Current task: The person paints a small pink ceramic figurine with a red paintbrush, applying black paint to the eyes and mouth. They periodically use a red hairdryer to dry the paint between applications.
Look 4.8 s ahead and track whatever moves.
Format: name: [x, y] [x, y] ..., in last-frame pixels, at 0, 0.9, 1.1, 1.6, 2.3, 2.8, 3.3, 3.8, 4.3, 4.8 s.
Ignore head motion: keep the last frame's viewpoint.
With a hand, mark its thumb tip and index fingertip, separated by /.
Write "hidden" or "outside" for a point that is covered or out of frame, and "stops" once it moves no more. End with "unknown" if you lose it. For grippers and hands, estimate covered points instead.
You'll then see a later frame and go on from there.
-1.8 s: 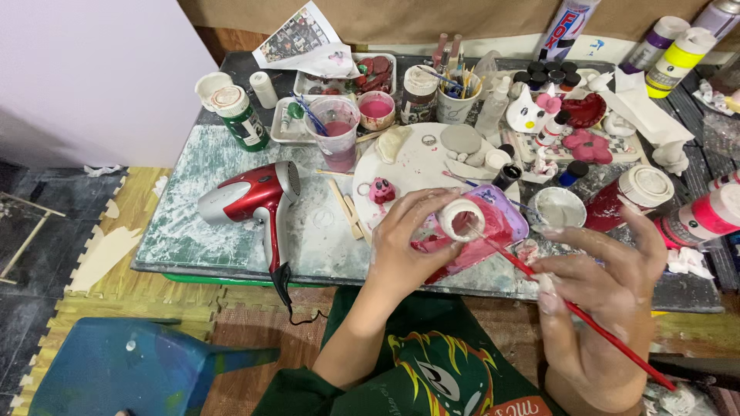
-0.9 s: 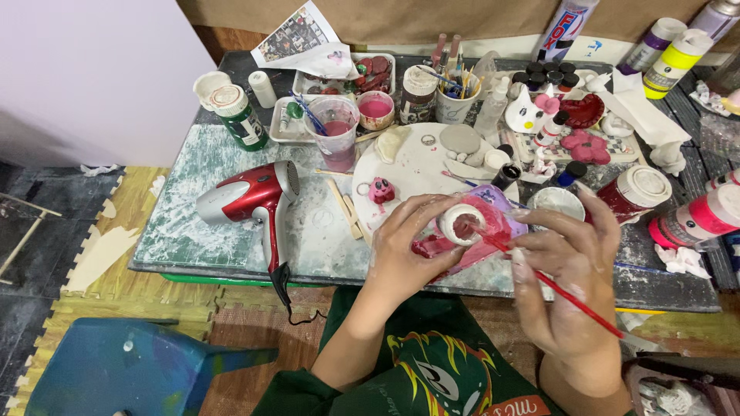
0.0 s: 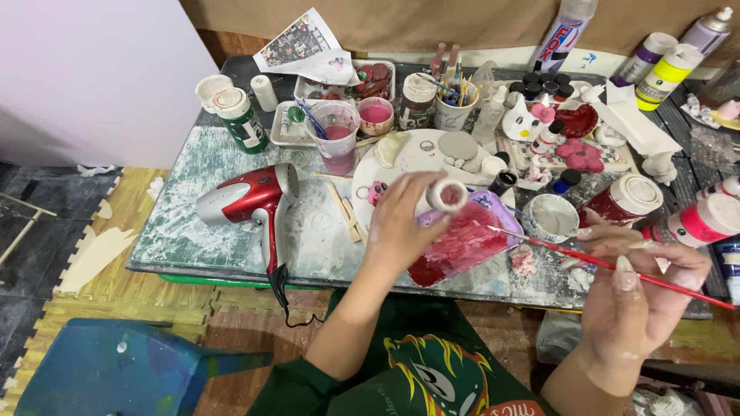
red paintbrush: [613, 267] [644, 266] [617, 247] [575, 258] [517, 327] [543, 325] [559, 308] [495, 300] [503, 303] [502, 298]
small white paint jar: [443, 198] [423, 175] stops
small pink figurine: [378, 193] [378, 193] [378, 193] [377, 196] [421, 259] [426, 262] stops
left hand: [446, 218]/[440, 176] [381, 219]/[352, 169] [385, 221]/[357, 170] [390, 210]/[376, 176] [439, 277]/[417, 236] stops
right hand: [621, 271]/[650, 257] [647, 271]/[645, 259] [626, 257]/[617, 258] [569, 256]/[575, 255] [527, 328]/[547, 332] [561, 341]/[583, 338] [529, 333]/[532, 313] [451, 312]/[477, 307] [459, 313]/[488, 308] [458, 315]/[481, 308]

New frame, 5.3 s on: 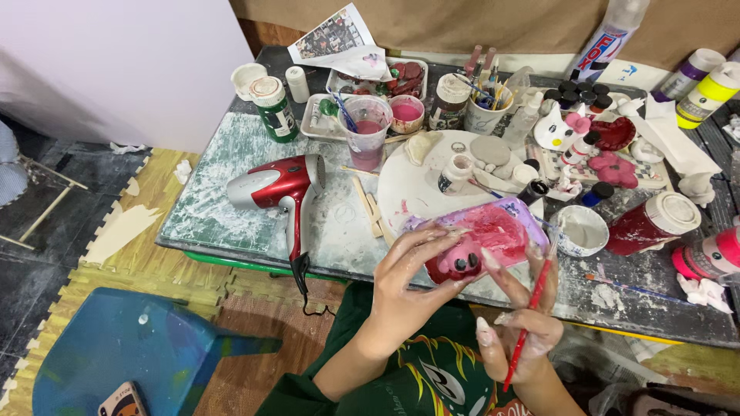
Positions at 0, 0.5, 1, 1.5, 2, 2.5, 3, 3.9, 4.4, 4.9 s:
red paintbrush: [531, 310] [517, 301] [526, 314] [530, 310] [511, 303] [504, 301] [605, 292] [557, 301] [579, 299] [633, 292]
small pink figurine: [461, 259] [459, 257] [461, 261] [461, 256] [457, 250] [457, 250] [458, 249] [469, 251] [477, 259] [483, 262]
left hand: [463, 280]/[452, 238] [466, 280]/[453, 234] [465, 281]/[452, 237] [463, 279]/[453, 233] [460, 272]/[452, 228] [456, 274]/[448, 229] [467, 269]/[452, 225] [475, 270]/[465, 226] [485, 279]/[474, 232] [486, 280]/[481, 237]
right hand: [482, 315]/[514, 314] [473, 315]/[490, 312] [481, 326]/[504, 319] [483, 324]/[511, 316] [464, 323]/[487, 307] [466, 320]/[485, 306] [606, 316]/[590, 306] [544, 288]/[550, 285] [551, 288]/[566, 306] [610, 297]/[604, 297]

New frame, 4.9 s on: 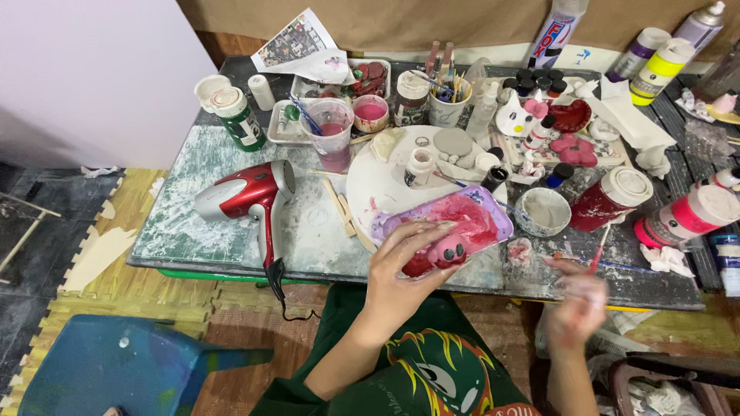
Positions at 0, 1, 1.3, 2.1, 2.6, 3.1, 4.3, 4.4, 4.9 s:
red paintbrush: [593, 266] [486, 307] [485, 306] [458, 305] [459, 306] [470, 310] [486, 310] [485, 307] [499, 312]
small pink figurine: [447, 251] [440, 249] [439, 248] [436, 248] stops
left hand: [453, 268]/[444, 228] [443, 266]/[433, 229] [438, 269]/[430, 228] stops
right hand: [573, 273]/[569, 274] [535, 324]/[581, 330] [531, 321]/[579, 330] [513, 320]/[561, 329] [515, 320]/[565, 326] [527, 327]/[575, 326] [537, 314]/[583, 316] [534, 313]/[577, 315] [563, 320]/[607, 328]

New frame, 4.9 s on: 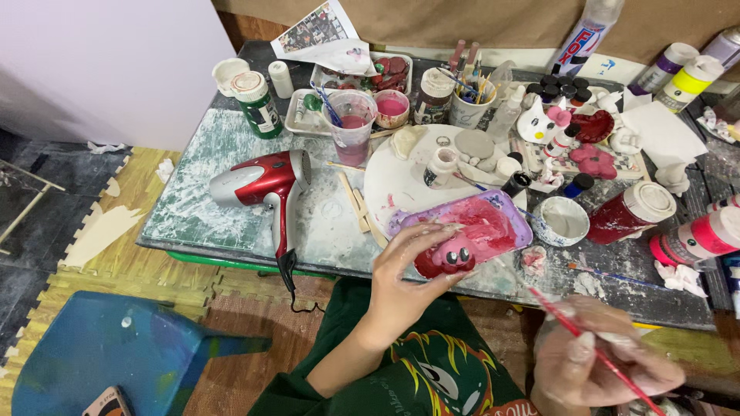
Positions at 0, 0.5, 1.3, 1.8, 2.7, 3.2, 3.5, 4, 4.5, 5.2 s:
red paintbrush: [583, 340] [651, 308] [542, 235] [487, 229] stops
small pink figurine: [453, 255] [416, 221] [387, 218] [380, 221] [245, 242] [226, 255] [355, 192] [403, 184] [400, 191] [400, 191]
red and silver hairdryer: [268, 181] [268, 181] [268, 181] [268, 181] [300, 175] [343, 79] [534, 120] [541, 120] [447, 131] [417, 130]
left hand: [460, 276]/[448, 232] [422, 240]/[414, 199] [395, 234]/[375, 189] [391, 237]/[369, 195] [270, 249]/[221, 229] [257, 265]/[210, 240] [370, 207]/[352, 172] [410, 201]/[400, 166] [397, 211]/[378, 167] [400, 181]/[384, 135]
right hand: [586, 333]/[632, 345] [663, 308]/[669, 314] [547, 246]/[557, 252] [528, 247]/[536, 241] [312, 216]/[340, 184] [378, 181]/[373, 151] [533, 226]/[504, 176] [535, 188]/[571, 169] [482, 188]/[507, 143] [464, 180]/[482, 133]

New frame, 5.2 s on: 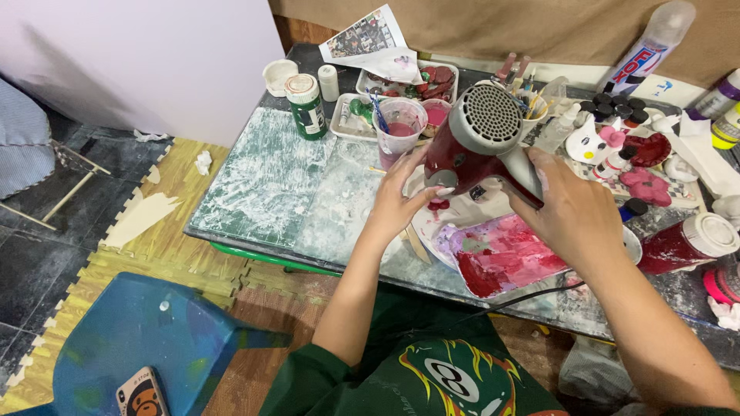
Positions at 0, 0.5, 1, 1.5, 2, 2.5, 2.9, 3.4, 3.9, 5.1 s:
red and silver hairdryer: [472, 144] [468, 147] [467, 148] [473, 141] [480, 143] [477, 138] [474, 141] [473, 140] [471, 141] [512, 114]
left hand: [439, 192]/[427, 145] [437, 191]/[424, 147] [436, 192]/[424, 147] [439, 186]/[426, 143] [443, 188]/[432, 144] [439, 185]/[428, 141] [438, 186]/[426, 143] [437, 186]/[426, 144] [438, 186]/[426, 144] [405, 155]/[409, 129]
right hand: [508, 197]/[533, 151] [507, 198]/[524, 149] [507, 197]/[525, 148] [507, 193]/[527, 146] [513, 194]/[535, 149] [511, 192]/[529, 145] [508, 194]/[526, 146] [508, 193]/[525, 145] [508, 194]/[525, 147] [535, 186]/[563, 141]

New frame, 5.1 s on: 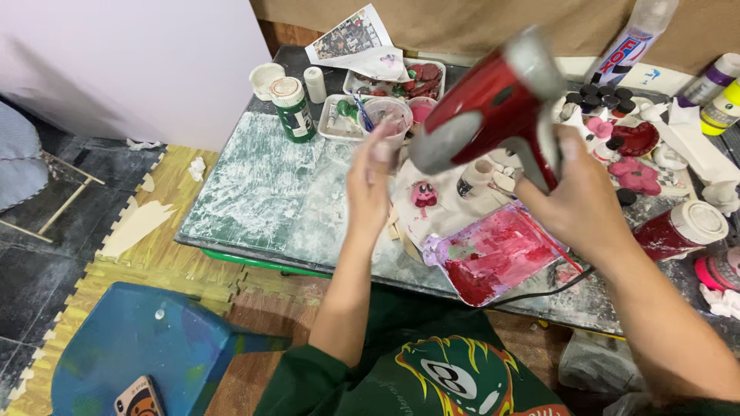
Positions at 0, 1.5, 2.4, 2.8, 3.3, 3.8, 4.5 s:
red paintbrush: [557, 245] [557, 245] [557, 245] [557, 245] [580, 250] [600, 235] [605, 220]
small pink figurine: [423, 194] [427, 193] [454, 235] [437, 214] [434, 208] stops
red and silver hairdryer: [491, 110] [313, 186] stops
left hand: [388, 154]/[392, 128] [338, 204]/[307, 203] [461, 251]/[452, 211] [449, 233]/[437, 193] [446, 224]/[435, 185] [447, 221]/[442, 188] [419, 179]/[417, 162]
right hand: [519, 180]/[544, 134] [422, 210]/[421, 160] [489, 266]/[519, 209] [566, 284]/[598, 257] [574, 266]/[575, 254] [610, 258]/[610, 254] [636, 246]/[630, 246]

